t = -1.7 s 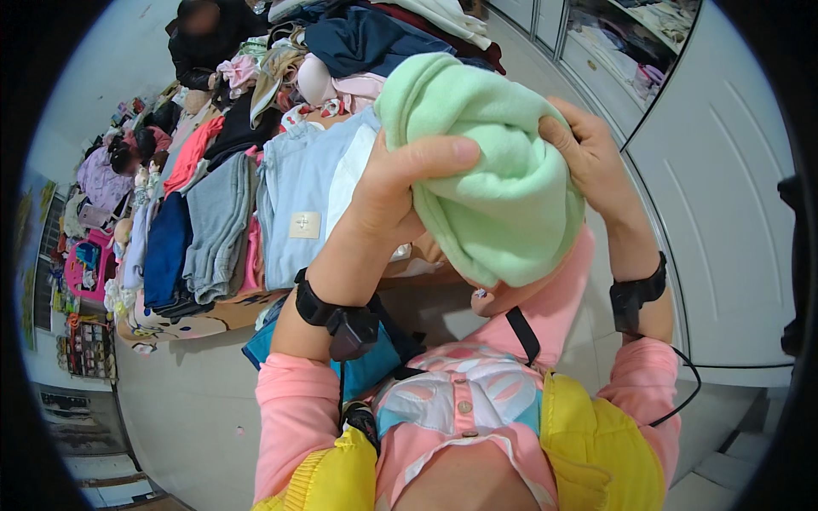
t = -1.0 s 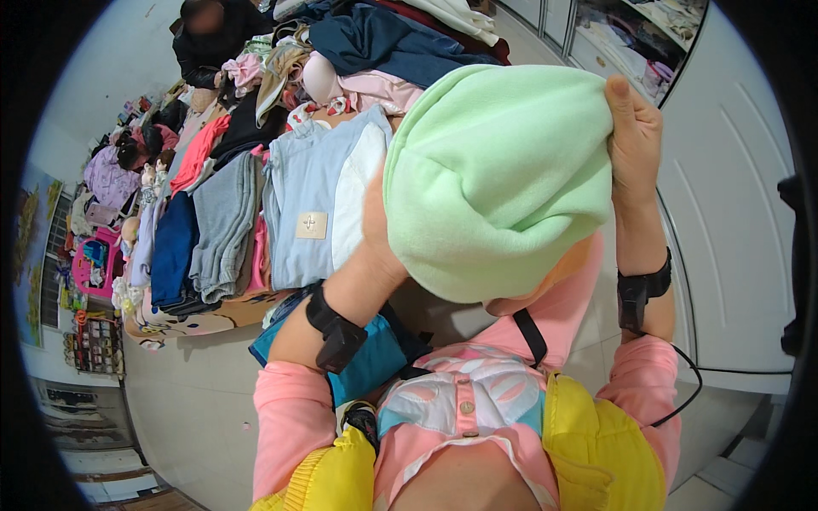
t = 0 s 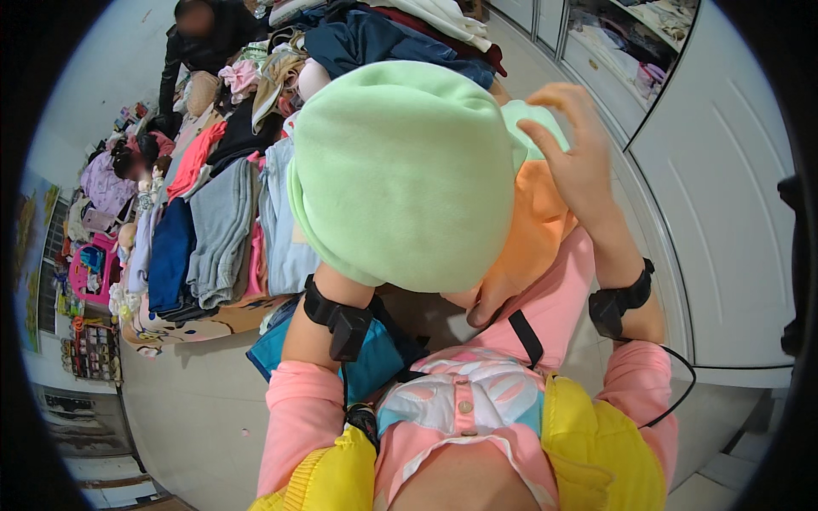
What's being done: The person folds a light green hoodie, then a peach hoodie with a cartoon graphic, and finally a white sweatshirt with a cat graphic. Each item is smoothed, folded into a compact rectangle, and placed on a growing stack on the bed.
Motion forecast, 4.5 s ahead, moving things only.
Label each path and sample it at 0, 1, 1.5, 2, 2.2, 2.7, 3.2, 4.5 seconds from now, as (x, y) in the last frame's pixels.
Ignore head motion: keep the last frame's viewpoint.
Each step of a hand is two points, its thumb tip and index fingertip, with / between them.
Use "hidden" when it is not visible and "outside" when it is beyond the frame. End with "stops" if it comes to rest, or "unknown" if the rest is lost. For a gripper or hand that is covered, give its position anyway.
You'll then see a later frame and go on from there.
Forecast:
peach and green cartoon hoodie: (428, 192) (416, 201) (428, 197) (430, 194) (411, 173) (458, 152) (485, 157) (689, 351)
left hand: (358, 146)/(413, 118) (348, 159)/(396, 123) (335, 207)/(387, 170) (358, 155)/(399, 124) (354, 152)/(389, 124) (276, 123)/(320, 75) (496, 169)/(505, 136) (573, 330)/(625, 214)
right hand: (519, 124)/(532, 103) (483, 162)/(505, 106) (511, 201)/(551, 150) (563, 125)/(544, 82) (508, 145)/(531, 72) (551, 138)/(551, 121) (510, 166)/(495, 148) (524, 271)/(530, 214)

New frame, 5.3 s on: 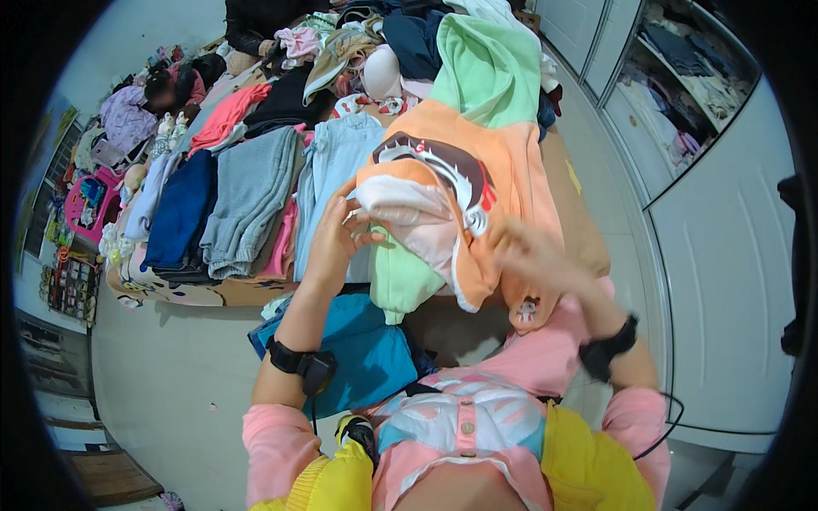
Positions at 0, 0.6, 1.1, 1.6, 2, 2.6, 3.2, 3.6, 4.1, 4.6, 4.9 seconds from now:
peach and green cartoon hoodie: (463, 179) (470, 187) (481, 206) (482, 206) (489, 209) (477, 213) (489, 235) (497, 223) (494, 219) (489, 210) (489, 207)
left hand: (354, 200)/(365, 185) (382, 177)/(370, 162) (360, 311)/(356, 291) (369, 237)/(365, 242) (246, 133)/(245, 133) (384, 321)/(356, 287) (375, 331)/(371, 309) (378, 316)/(373, 282) (390, 217)/(399, 189) (424, 181)/(422, 174) (455, 212)/(431, 184)
right hand: (500, 250)/(504, 233) (541, 230)/(554, 229) (571, 308)/(569, 290) (549, 312)/(546, 297) (678, 228)/(674, 227) (545, 324)/(568, 300) (563, 337)/(587, 322) (573, 324)/(572, 312) (623, 246)/(612, 243) (536, 250)/(528, 231) (569, 179)/(568, 165)

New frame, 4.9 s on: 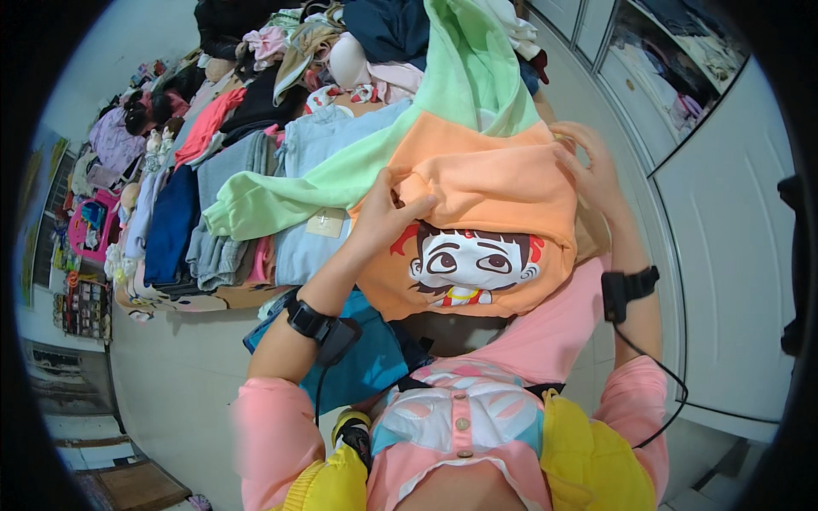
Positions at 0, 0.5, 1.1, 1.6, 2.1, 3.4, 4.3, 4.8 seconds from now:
peach and green cartoon hoodie: (470, 192) (462, 185) (456, 194) (449, 196) (450, 192) (469, 182) (468, 195) (465, 197)
left hand: (433, 200)/(408, 172) (379, 154)/(364, 134) (361, 171)/(344, 155) (235, 221)/(223, 196) (189, 214)/(198, 220) (453, 205)/(448, 179) (429, 205)/(437, 161) (370, 294)/(395, 287)
right hand: (557, 154)/(555, 138) (569, 150)/(567, 147) (476, 222)/(473, 186) (433, 205)/(424, 170) (446, 181)/(447, 159) (543, 153)/(550, 127) (537, 217)/(533, 178) (537, 292)/(526, 286)

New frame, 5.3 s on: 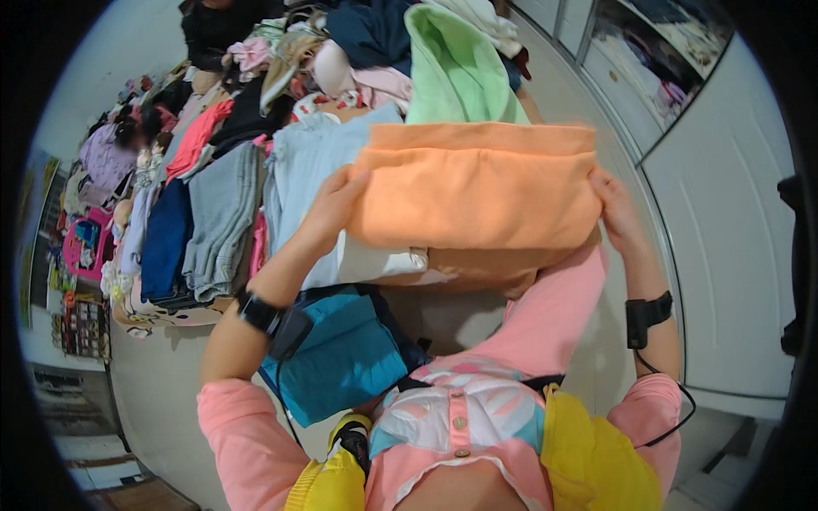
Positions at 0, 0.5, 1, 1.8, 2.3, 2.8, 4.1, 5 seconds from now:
peach and green cartoon hoodie: (473, 172) (471, 165) (470, 163) (479, 128) (452, 182) (455, 193) (448, 195) (450, 200)
left hand: (368, 173)/(373, 175) (404, 140)/(393, 121) (394, 134)/(389, 123) (404, 127)/(390, 92) (409, 235)/(379, 191) (423, 163)/(400, 130) (351, 210)/(345, 192) (411, 125)/(400, 116)
right hand: (592, 182)/(581, 181) (564, 162)/(574, 140) (525, 145)/(527, 126) (567, 151)/(573, 126) (524, 249)/(533, 229) (492, 203)/(487, 188) (445, 184)/(455, 150) (491, 143)/(480, 141)

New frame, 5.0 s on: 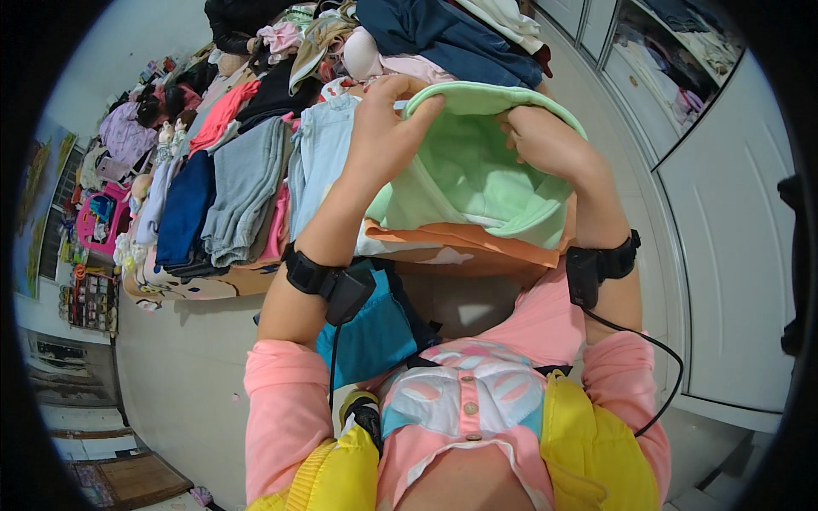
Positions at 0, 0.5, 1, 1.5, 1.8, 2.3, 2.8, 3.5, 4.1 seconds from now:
left hand: (438, 104)/(427, 96) (378, 179)/(385, 167) (377, 198)/(368, 182) (375, 213)/(376, 194) (385, 200)/(376, 176) (468, 217)/(461, 164) (367, 203)/(401, 174) (370, 218)/(388, 199) (432, 175)/(426, 145)
right hand: (511, 129)/(501, 128) (503, 205)/(494, 170) (523, 189)/(529, 159) (499, 185)/(475, 159) (477, 196)/(464, 150) (525, 201)/(529, 158) (552, 245)/(542, 220) (502, 222)/(489, 168) (515, 194)/(506, 155)

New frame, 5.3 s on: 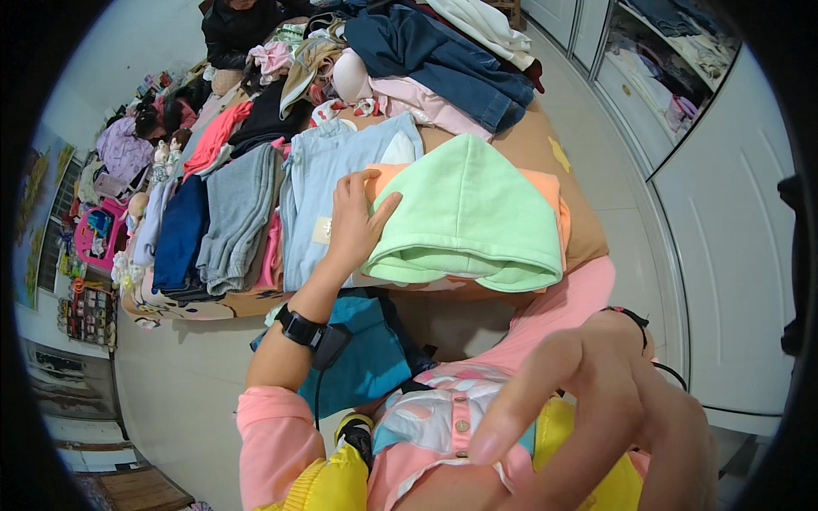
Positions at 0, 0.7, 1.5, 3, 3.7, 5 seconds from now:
peach and green cartoon hoodie: (467, 217) (460, 218) (475, 239) (516, 204) (521, 203) (531, 198)
left hand: (398, 199)/(374, 174) (382, 227)/(353, 201) (391, 264)/(412, 260) (475, 165)/(472, 170) (475, 171)/(492, 166) (520, 171)/(553, 169)
right hand: (507, 451)/(475, 442) (495, 337)/(481, 316) (522, 301)/(477, 268) (553, 184)/(537, 187) (566, 173)/(560, 169) (569, 211)/(582, 171)

